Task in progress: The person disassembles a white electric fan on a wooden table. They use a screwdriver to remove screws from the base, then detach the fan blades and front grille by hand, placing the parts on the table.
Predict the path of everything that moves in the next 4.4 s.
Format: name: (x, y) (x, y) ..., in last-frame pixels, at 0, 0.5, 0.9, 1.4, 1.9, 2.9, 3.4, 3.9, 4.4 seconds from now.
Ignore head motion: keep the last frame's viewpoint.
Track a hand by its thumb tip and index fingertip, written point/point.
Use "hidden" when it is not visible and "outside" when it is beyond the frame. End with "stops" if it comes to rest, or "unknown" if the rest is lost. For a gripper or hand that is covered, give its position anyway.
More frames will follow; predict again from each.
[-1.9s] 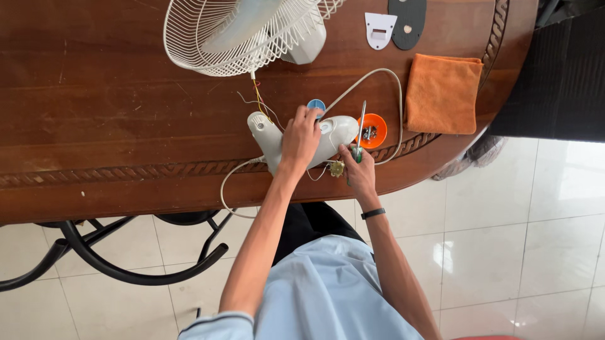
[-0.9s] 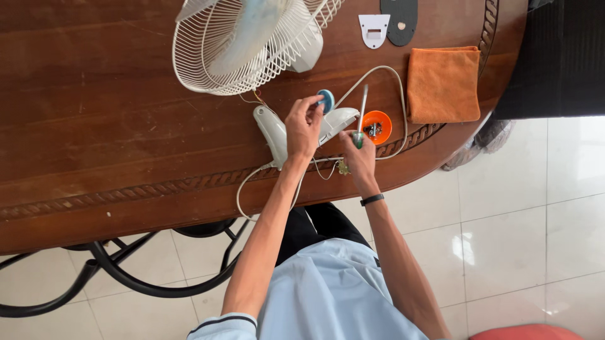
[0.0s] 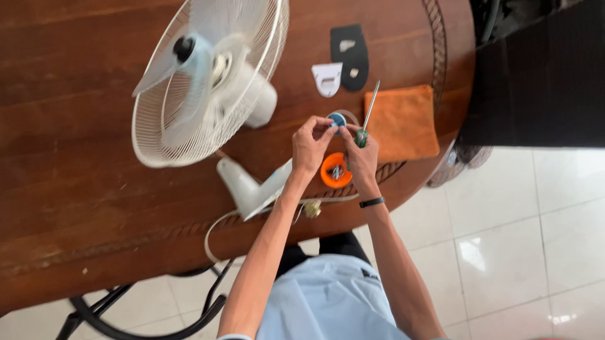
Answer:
small blue round knob: (337, 122) (373, 79) (370, 78) (382, 71) stops
green-handled screwdriver: (364, 128) (393, 73) (387, 71) (403, 76) (359, 147) (283, 120) (299, 125) (316, 145) (360, 152)
white fan grille with motor: (219, 68) (219, 68) (219, 68) (219, 68) (219, 68) (228, 83) (231, 93) (236, 104) (222, 113)
black round blade cap: (183, 47) (183, 47) (183, 47) (183, 47) (183, 47) (181, 87) (187, 105) (196, 117) (186, 126)
translucent three-blade fan propeller: (197, 55) (197, 55) (197, 55) (197, 55) (197, 55) (209, 81) (215, 94) (220, 105) (207, 115)
left hand: (335, 126)/(331, 123) (372, 94)/(371, 80) (374, 94)/(371, 83) (366, 102)/(365, 87) (298, 167)/(306, 157) (233, 187)/(190, 162) (247, 206)/(206, 174) (256, 213)/(220, 180) (274, 211)/(227, 178)
right hand: (343, 129)/(343, 129) (380, 79)/(381, 85) (376, 78)/(380, 85) (388, 82)/(385, 84) (343, 148)/(341, 158) (248, 131)/(272, 121) (269, 146)/(285, 138) (295, 151)/(300, 150) (352, 165)/(351, 155)

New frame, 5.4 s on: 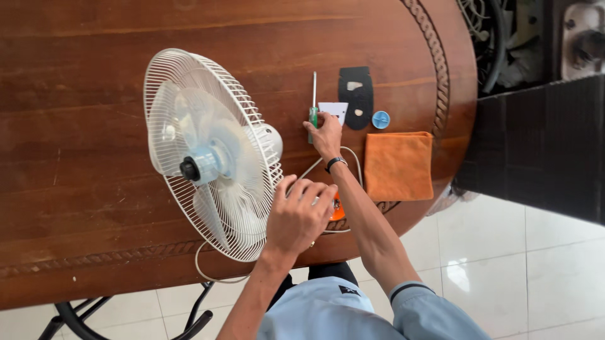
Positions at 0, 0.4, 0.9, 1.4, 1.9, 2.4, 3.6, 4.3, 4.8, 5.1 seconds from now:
white fan grille with motor: (225, 156) (214, 160) (224, 177) (247, 159) (258, 170) (231, 161) (204, 207) stops
black round blade cap: (190, 169) (182, 174) (202, 180) (229, 164) (261, 163) (236, 152) (220, 189) (230, 188) (230, 193) (234, 188)
translucent three-blade fan propeller: (204, 163) (190, 171) (199, 192) (229, 172) (250, 182) (225, 168) (179, 236) stops
left hand: (329, 199)/(332, 187) (334, 206)/(334, 199) (197, 199)/(178, 189) (213, 205)/(205, 199) (185, 220)/(178, 223) (154, 248)/(125, 245) (247, 210)/(226, 197) (256, 215)/(236, 209) stops
right hand: (305, 121)/(318, 114) (305, 117)/(321, 113) (302, 227)/(312, 206) (308, 228)/(314, 213) (340, 215)/(339, 199) (322, 193)/(318, 179) (223, 211)/(222, 180) (216, 203)/(232, 182) (221, 209)/(223, 189) (224, 200)/(233, 191)

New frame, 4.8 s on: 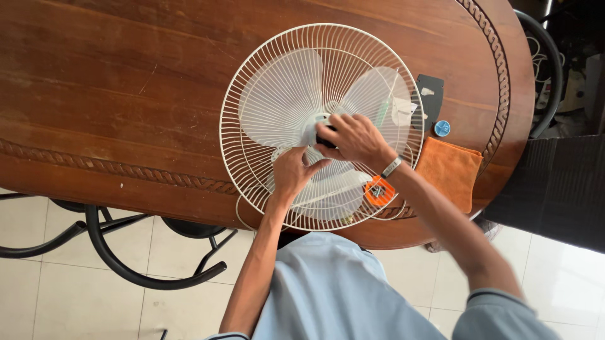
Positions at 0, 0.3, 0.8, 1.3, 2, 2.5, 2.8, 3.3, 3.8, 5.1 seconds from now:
black round blade cap: (326, 135) (327, 134) (322, 125) (323, 127) (314, 131) (321, 131) (331, 133) stops
left hand: (332, 165)/(310, 159) (331, 166)/(310, 156) (332, 153)/(312, 143) (332, 154)/(312, 145) (327, 156)/(308, 149) (326, 154)/(312, 148) (332, 158)/(318, 148) stops
right hand: (316, 145)/(324, 129) (316, 141)/(326, 136) (312, 109)/(332, 122) (329, 141)/(326, 114) (315, 143)/(332, 127) (315, 154)/(336, 155) (324, 155)/(340, 123) (326, 152)/(347, 126) (329, 147)/(345, 120) (325, 146)/(342, 122)

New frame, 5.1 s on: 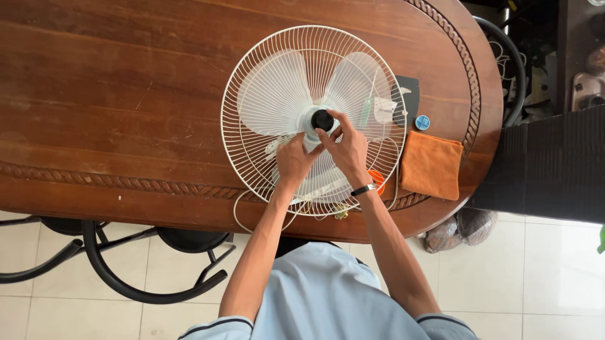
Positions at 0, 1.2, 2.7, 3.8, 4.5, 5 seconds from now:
white fan grille with motor: (315, 123) (315, 123) (315, 123) (315, 123) (320, 124) (328, 122)
black round blade cap: (322, 121) (325, 128) (321, 121) (326, 116) (404, 128) (439, 135)
translucent three-blade fan propeller: (319, 121) (319, 121) (319, 121) (319, 121) (331, 122) (341, 121)
right hand: (317, 133)/(331, 111) (313, 134)/(338, 123) (316, 133)/(330, 109) (323, 128)/(333, 107) (398, 137)/(414, 123) (433, 138)/(447, 131)

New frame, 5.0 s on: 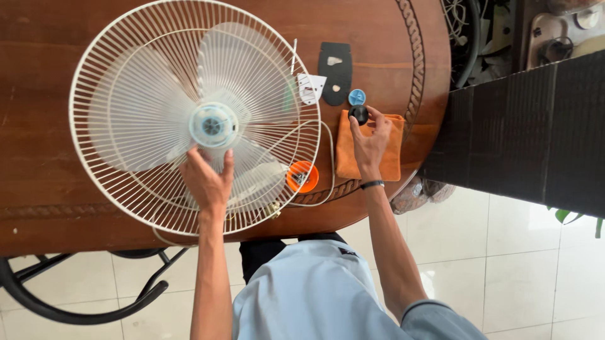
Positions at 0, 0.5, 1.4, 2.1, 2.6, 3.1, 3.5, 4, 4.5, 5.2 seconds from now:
white fan grille with motor: (208, 123) (207, 121) (207, 119) (194, 129) (193, 135) (187, 125) (186, 128) (186, 133) stops
black round blade cap: (358, 114) (360, 88) (354, 78) stops
translucent three-blade fan propeller: (213, 126) (208, 124) (209, 121) (194, 130) (198, 139) (185, 125) (183, 133) (178, 141) (181, 141) (204, 140)
left hand: (230, 153)/(202, 144) (229, 150)/(203, 148) (235, 147)/(209, 146) (194, 173)/(181, 162) (109, 191)/(96, 173) (111, 194)/(96, 173) (107, 191)/(94, 170) (101, 186)/(80, 166) (100, 183)/(82, 161) (97, 183)/(84, 159)
right hand: (352, 119)/(367, 108) (355, 92)/(369, 83) (347, 102)/(354, 99) (250, 168)/(263, 159) (239, 182)/(259, 167) (167, 153)/(215, 111) (172, 141)/(213, 115) (175, 153)/(204, 121) (179, 152)/(204, 124) (213, 141)/(249, 138)

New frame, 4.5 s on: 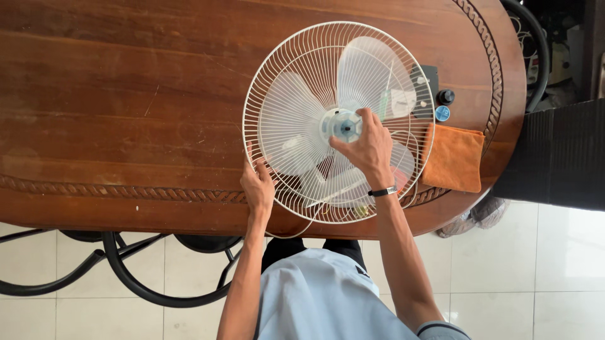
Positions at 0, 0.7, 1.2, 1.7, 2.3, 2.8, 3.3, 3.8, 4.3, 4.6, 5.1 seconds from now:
translucent three-blade fan propeller: (347, 127) (353, 131) (352, 131) (355, 132) (356, 143) (371, 119) (359, 124) (407, 91) (392, 110) (392, 114) (439, 93)
left hand: (260, 160)/(248, 141) (262, 159)/(254, 139) (263, 161)/(254, 140) (262, 157)/(253, 137) (262, 150)/(257, 134) (258, 151)/(252, 133) (257, 155)/(248, 136) (263, 157)/(248, 141) (265, 154)/(235, 139) (316, 149)/(307, 131) (370, 141)/(368, 125)
right hand: (332, 138)/(358, 117) (359, 132)/(377, 135) (359, 130)/(375, 131) (357, 131)/(377, 129) (361, 147)/(376, 126) (373, 123)/(392, 110) (368, 130)/(376, 118) (408, 110)/(418, 98) (393, 129)/(405, 115) (396, 131)/(407, 117) (454, 124)/(455, 100)

